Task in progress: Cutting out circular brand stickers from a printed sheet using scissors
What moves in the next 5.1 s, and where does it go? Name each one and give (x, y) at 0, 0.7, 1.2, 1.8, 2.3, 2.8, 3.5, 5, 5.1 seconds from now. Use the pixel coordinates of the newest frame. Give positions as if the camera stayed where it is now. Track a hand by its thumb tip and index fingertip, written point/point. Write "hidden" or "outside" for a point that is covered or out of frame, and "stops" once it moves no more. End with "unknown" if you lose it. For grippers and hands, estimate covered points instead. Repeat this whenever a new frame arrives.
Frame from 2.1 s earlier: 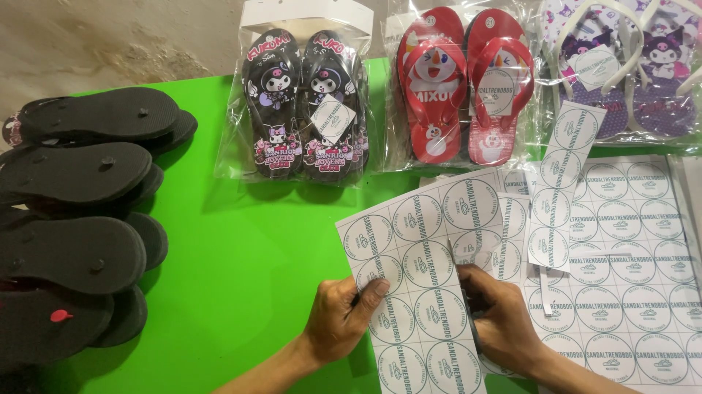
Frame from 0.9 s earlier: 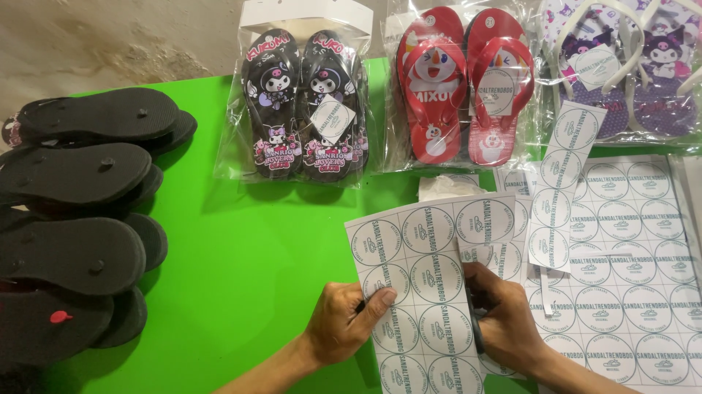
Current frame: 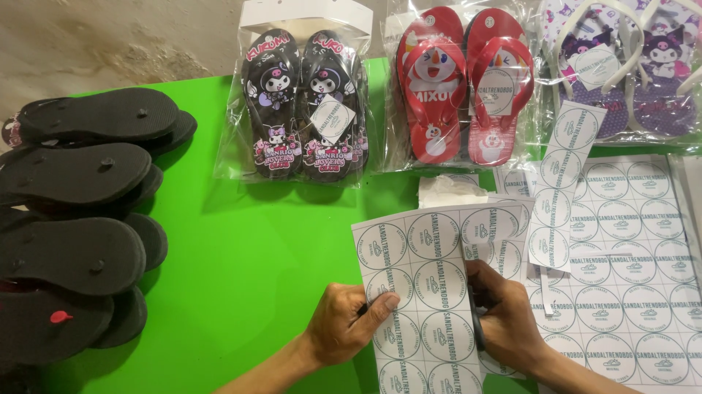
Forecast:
black-handled scissors: (473, 308) (463, 306) (466, 307) (467, 307) (467, 307) (470, 307) (471, 308) (472, 288) (477, 285)
printed sticker sheet: (423, 304) (416, 313) (419, 315) (422, 318) (422, 318) (424, 319) (424, 323) (405, 300) (403, 298)
narrow sticker strip: hidden hidden hidden hidden hidden hidden (478, 264) (452, 219) (452, 219)
left hand: (395, 299)/(363, 326) (383, 283)/(365, 308) (385, 287)/(372, 306) (390, 292)/(367, 311) (391, 292)/(372, 312) (393, 294)/(373, 313) (396, 298)/(376, 315) (368, 268)/(355, 302) (367, 268)/(359, 301)

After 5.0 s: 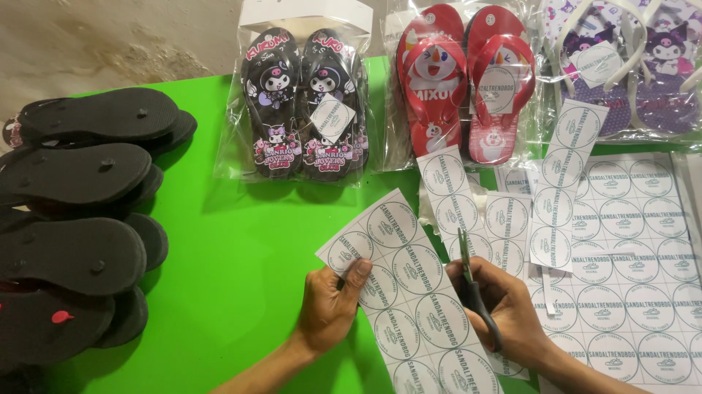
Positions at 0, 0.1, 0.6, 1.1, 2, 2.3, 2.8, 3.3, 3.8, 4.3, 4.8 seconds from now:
black-handled scissors: (473, 288) (478, 285) (483, 278) (484, 285) (443, 333) (442, 333) (439, 330) (439, 329) (438, 327) stops
printed sticker sheet: (406, 300) (403, 298) (406, 283) (390, 226) (335, 195) (346, 201) (349, 203) (351, 202) (351, 202) (351, 202) (359, 206)
left hand: (368, 268)/(355, 302) (367, 268)/(359, 301) (381, 282)/(367, 305) (375, 276)/(367, 293) (335, 252)/(341, 252) (343, 257)/(345, 259) (349, 259)/(345, 270) (351, 259)/(351, 268) (351, 259)/(350, 266) (354, 260)/(351, 260) (364, 265)/(365, 249)
right hand: (451, 307)/(449, 279) (454, 304)/(447, 276) (448, 291)/(459, 272) (448, 298)/(463, 271) (419, 373)/(414, 332) (415, 372)/(413, 331) (415, 372)/(413, 330) (416, 370)/(413, 330) (414, 366)/(414, 328) stops

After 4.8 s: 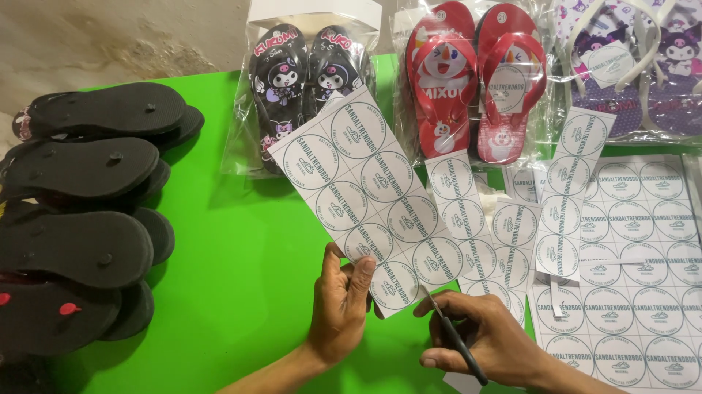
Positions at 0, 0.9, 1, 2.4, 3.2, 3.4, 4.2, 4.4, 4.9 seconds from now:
printed sticker sheet: (366, 204) (368, 201) (372, 202) (381, 207) (387, 211) (388, 212) (392, 215) stops
left hand: (371, 263)/(372, 247) (374, 264)/(382, 267) (375, 264)/(381, 270) (388, 276)/(385, 286) (391, 278)/(388, 288) (393, 278)/(391, 290) (392, 281)/(385, 300) stops
right hand: (419, 362)/(419, 321) (418, 354)/(420, 320) (418, 355)/(419, 320) (421, 358)/(440, 330) (420, 355)/(438, 325) (420, 356)/(438, 326) (420, 355)/(437, 323) stops

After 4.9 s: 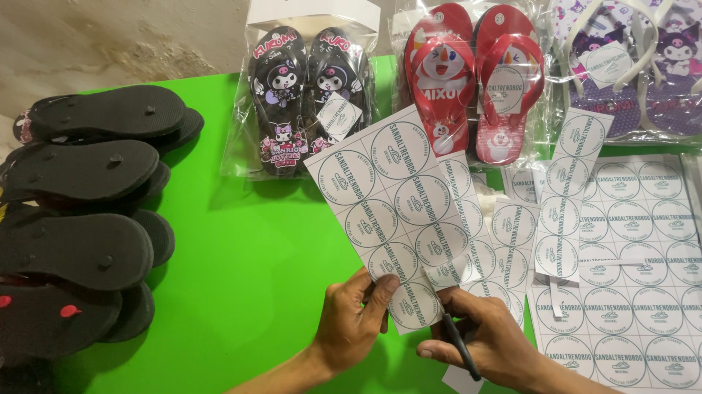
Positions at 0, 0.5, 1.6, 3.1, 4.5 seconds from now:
printed sticker sheet: (393, 219) (397, 226) (406, 223) (417, 236) (410, 250)
left hand: (395, 283)/(385, 305) (398, 286)/(383, 312) (403, 288)/(391, 313) (412, 298)/(395, 323) (395, 285)/(386, 304)

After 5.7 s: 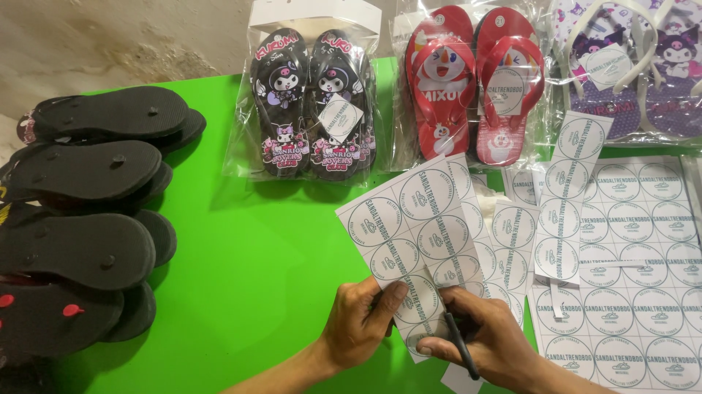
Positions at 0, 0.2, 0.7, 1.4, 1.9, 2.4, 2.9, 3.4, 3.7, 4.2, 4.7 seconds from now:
printed sticker sheet: (417, 254) (420, 259) (421, 261) (418, 277) (417, 274) (424, 277) (424, 280) (421, 282) (423, 287) (421, 286) (427, 291)
right hand: (419, 349)/(441, 321) (420, 350)/(433, 315) (421, 349)/(430, 311) (418, 360)/(432, 319) (419, 355)/(429, 316) (420, 359)/(434, 316) (419, 354)/(433, 316) (418, 358)/(432, 320) (418, 362)/(429, 317) (418, 354)/(429, 318) (419, 358)/(435, 321)

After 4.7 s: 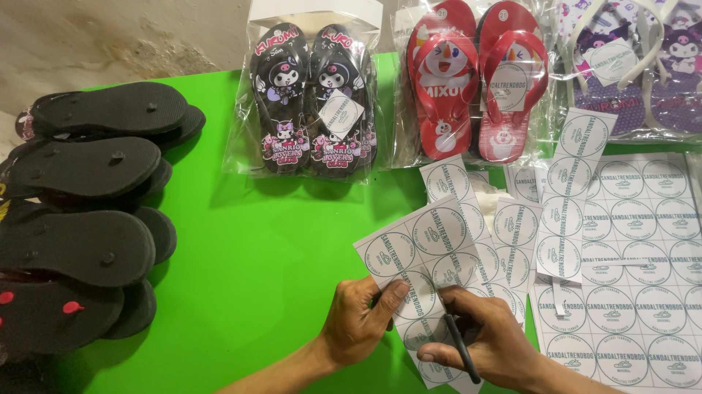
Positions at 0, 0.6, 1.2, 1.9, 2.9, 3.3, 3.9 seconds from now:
printed sticker sheet: (428, 289) (426, 292) (429, 295) (433, 298) (437, 302) (436, 304) (436, 308)
left hand: (405, 287)/(390, 317) (392, 273)/(389, 296) (397, 282)/(386, 307) (402, 287)/(390, 310) (406, 290)/(387, 318) (402, 284)/(388, 309) (404, 284)/(396, 307)

